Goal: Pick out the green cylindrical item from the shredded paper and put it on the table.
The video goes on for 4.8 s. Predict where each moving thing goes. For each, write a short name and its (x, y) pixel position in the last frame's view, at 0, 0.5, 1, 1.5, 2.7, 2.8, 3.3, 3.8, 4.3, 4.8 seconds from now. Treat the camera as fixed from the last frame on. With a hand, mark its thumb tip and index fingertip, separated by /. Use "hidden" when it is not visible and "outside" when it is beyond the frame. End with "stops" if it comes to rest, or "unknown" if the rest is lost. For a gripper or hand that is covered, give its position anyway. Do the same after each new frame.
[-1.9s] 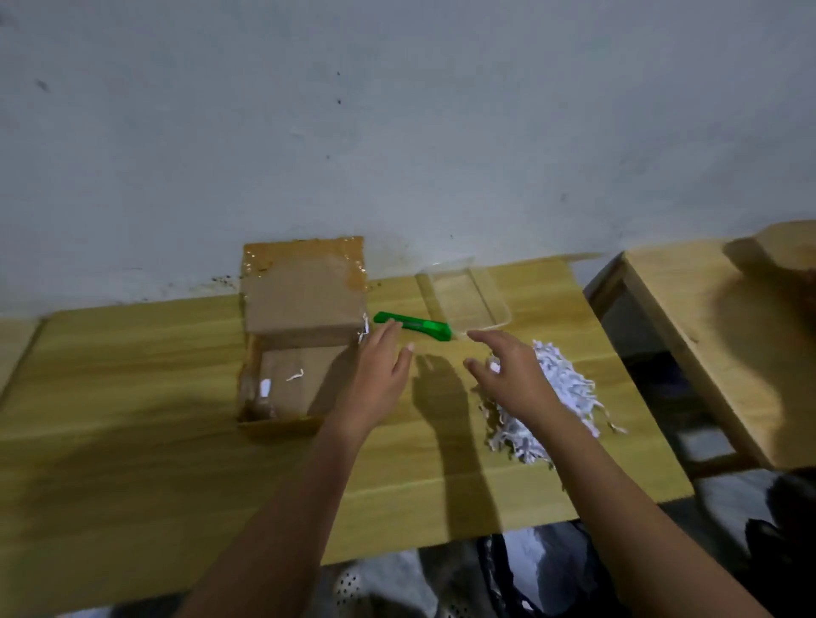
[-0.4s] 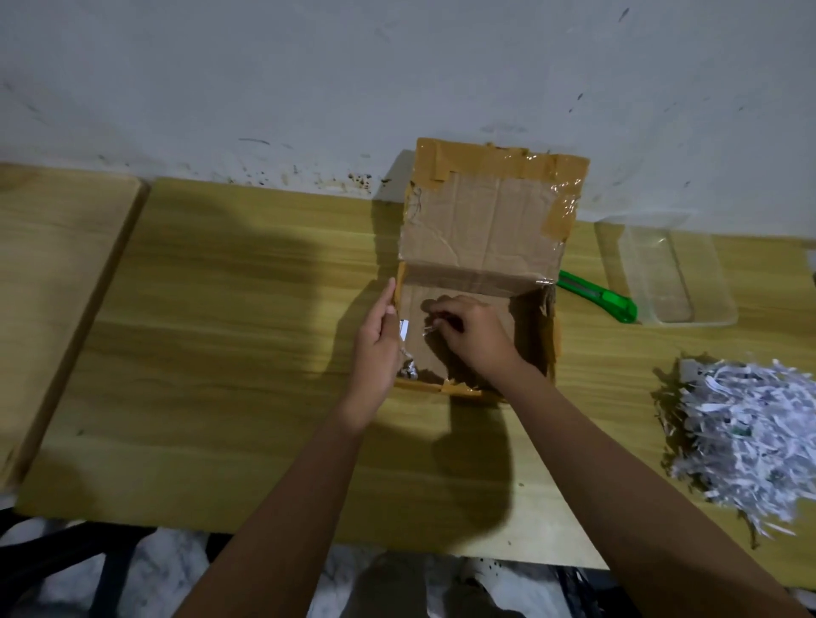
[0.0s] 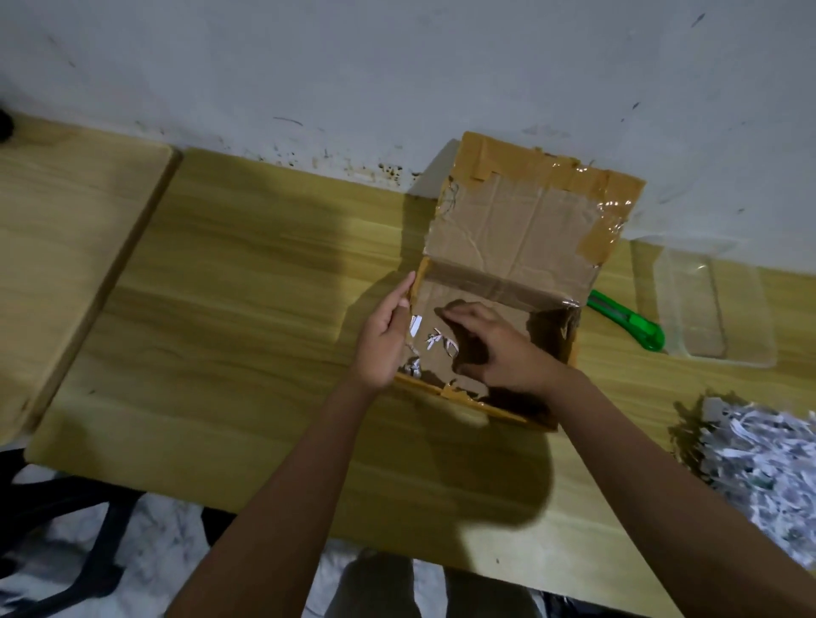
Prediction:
pile of shredded white paper: (765, 474) (765, 474) (765, 474) (765, 474) (765, 474) (765, 474) (765, 474) (765, 474) (765, 474) (750, 484)
few white paper strips: (437, 342) (441, 350) (444, 359) (414, 361) (425, 362) (425, 363) (461, 369) (488, 358) (686, 401) hidden
left hand: (405, 303)/(412, 274) (404, 299)/(413, 273) (404, 302)/(412, 276) (402, 300)/(411, 276) (403, 302)/(410, 277) (403, 302)/(410, 278) (400, 301)/(406, 277) (392, 315)/(391, 290) (467, 307)/(463, 265) (808, 490)/outside
right hand: (453, 370)/(438, 308) (425, 365)/(399, 343) (430, 360)/(419, 357) (408, 368)/(389, 359) (422, 363)/(410, 354) (423, 364)/(409, 355) (451, 369)/(441, 368) (495, 345)/(478, 341) (626, 370)/(617, 365) outside

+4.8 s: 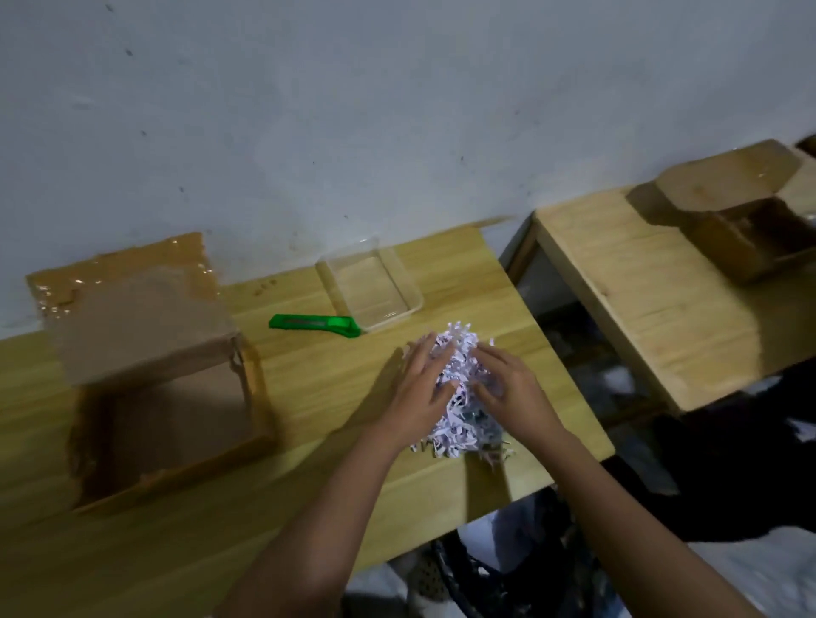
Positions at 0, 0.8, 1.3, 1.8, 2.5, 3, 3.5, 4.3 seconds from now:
pile of shredded white paper: (459, 392) (438, 389) (441, 383) (435, 377) stops
mint green cylinder bundle: hidden hidden (453, 399) (453, 399) (445, 390) (465, 375) (464, 275) (436, 267)
left hand: (452, 378)/(451, 338) (455, 395)/(454, 357) (431, 389)/(443, 368) (405, 394)/(426, 362) (407, 392)/(398, 356) stops
right hand: (470, 380)/(468, 348) (465, 378)/(453, 354) (462, 389)/(449, 375) (463, 363)/(451, 357) (433, 398)/(446, 373) (458, 385)/(471, 368) (460, 275)/(474, 265) (430, 263)/(442, 252)

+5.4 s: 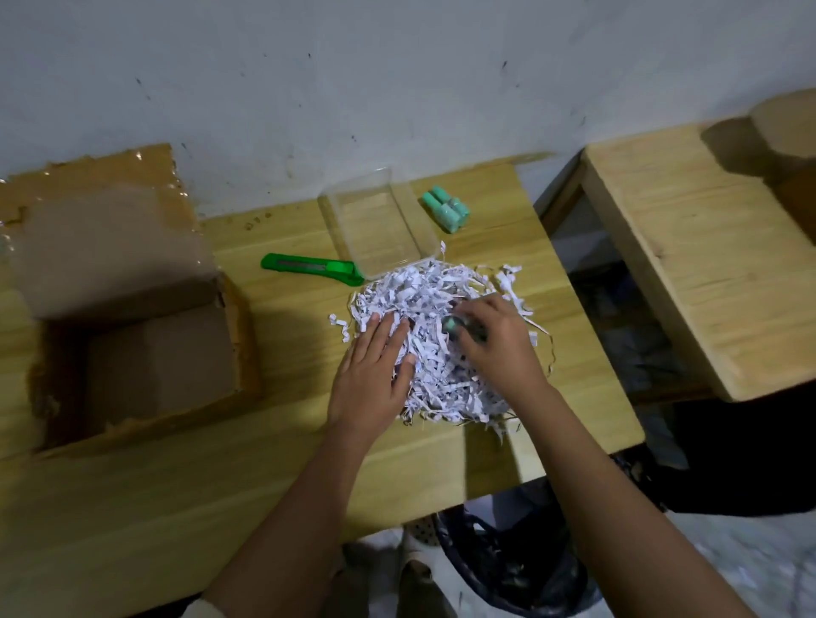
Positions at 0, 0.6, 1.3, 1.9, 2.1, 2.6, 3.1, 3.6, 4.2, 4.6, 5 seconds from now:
mint green cylinder bundle with card tag: (462, 327) (472, 327) (475, 333) (504, 315) (547, 285) (514, 223) (554, 248) (515, 193) (466, 195) stops
right hand: (455, 326)/(453, 309) (455, 338)/(480, 298) (495, 340)/(500, 321) (531, 317)/(539, 299) (576, 289)/(594, 267) (544, 212)/(553, 203) (583, 234)/(594, 228) (544, 189)/(555, 189) (489, 200)/(494, 199) (495, 238)/(501, 224) (503, 285)/(495, 277)

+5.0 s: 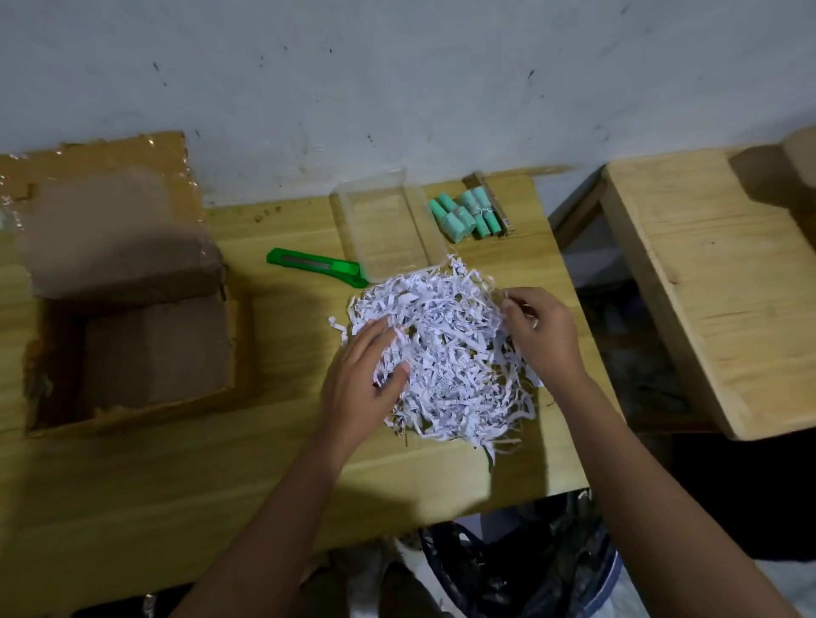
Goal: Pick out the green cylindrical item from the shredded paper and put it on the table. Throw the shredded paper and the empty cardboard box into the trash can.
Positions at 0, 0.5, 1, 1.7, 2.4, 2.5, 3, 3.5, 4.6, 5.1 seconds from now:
pile of shredded white paper: (440, 354) (445, 353) (455, 357) (463, 375) (472, 368) (476, 375) (603, 506) (550, 536) (473, 501) (473, 501)
small clump of white paper scraps: hidden hidden hidden hidden hidden hidden (575, 365) (575, 365) (575, 365) (499, 321)
left hand: (406, 359)/(397, 326) (380, 313)/(355, 288) (399, 311)/(387, 287) (435, 350)/(415, 303) (462, 343)/(467, 321) (469, 352)/(475, 329) (639, 494)/(653, 478) (611, 533)/(615, 523) (426, 387)/(417, 359) (358, 385)/(339, 352)
right hand: (509, 301)/(502, 291) (471, 424)/(540, 335) (493, 386)/(552, 306) (474, 476)/(527, 357) (457, 394)/(495, 314) (463, 401)/(500, 327) (608, 549)/(689, 497) (591, 572)/(633, 541) (588, 451)/(625, 410) (480, 337)/(521, 299)

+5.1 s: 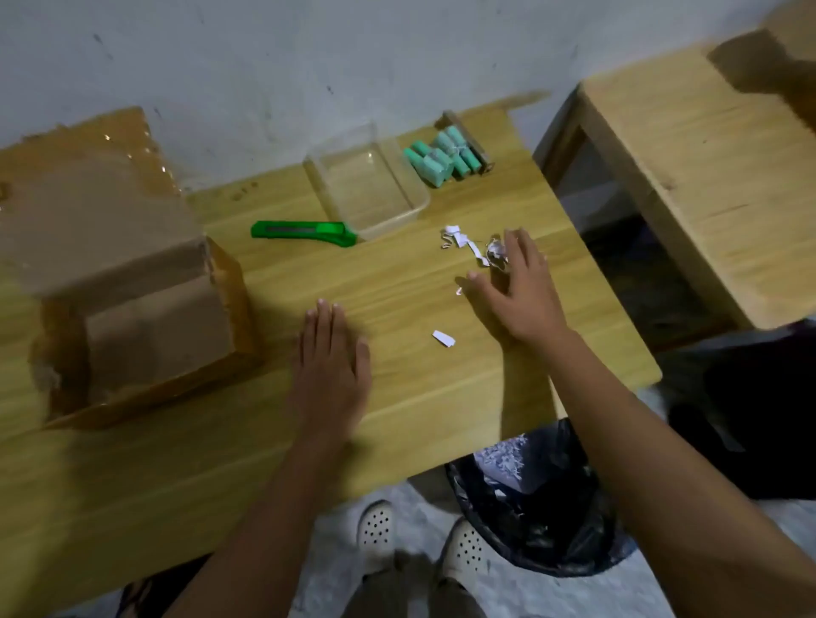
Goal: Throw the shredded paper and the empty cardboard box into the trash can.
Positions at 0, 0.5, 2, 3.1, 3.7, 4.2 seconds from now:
small clump of white paper scraps: (493, 254) (418, 275) (638, 416) hidden hidden hidden
left hand: (360, 339)/(338, 312) (359, 338)/(336, 310) (392, 342)/(365, 309) (409, 342)/(379, 310) (36, 339)/outside (23, 378)/(27, 347)
right hand: (475, 269)/(511, 226) (406, 310)/(417, 246) (647, 422)/(647, 406) (626, 443)/(618, 432) (333, 343)/(346, 315) (235, 335)/(242, 309)

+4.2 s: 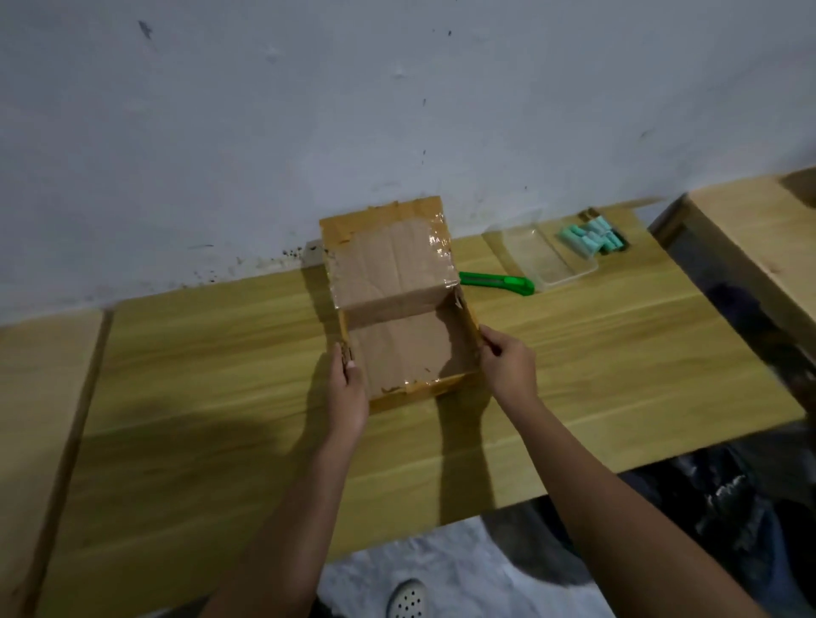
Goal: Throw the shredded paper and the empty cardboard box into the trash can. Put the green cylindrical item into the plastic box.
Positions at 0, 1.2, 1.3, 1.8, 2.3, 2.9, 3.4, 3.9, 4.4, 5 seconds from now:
open cardboard box: (398, 306) outside outside (729, 497) outside hidden hidden hidden hidden hidden
mint green cylinder bundle: (580, 241) (580, 241) (580, 241) (580, 241) (580, 241) (580, 241) (580, 241) (579, 238) (585, 242) (544, 241)
mint green cylinder bundle with card tag: (604, 232) (604, 232) (604, 232) (604, 232) (604, 232) (604, 232) (604, 232) (592, 230) (599, 234) (558, 232)
left hand: (352, 359)/(339, 340) (776, 516)/(749, 488) (748, 507)/(723, 480) (699, 486)/(672, 458) outside (543, 241)/(512, 229) (522, 242)/(501, 225) (524, 241)/(505, 222) (524, 242)/(506, 224) (519, 251)/(503, 230)
right hand: (485, 345)/(482, 329) outside outside (798, 560)/(792, 543) outside (653, 263)/(650, 254) (581, 231)/(600, 206) (572, 245)/(596, 211) (579, 250)/(604, 220) (544, 251)/(559, 214)

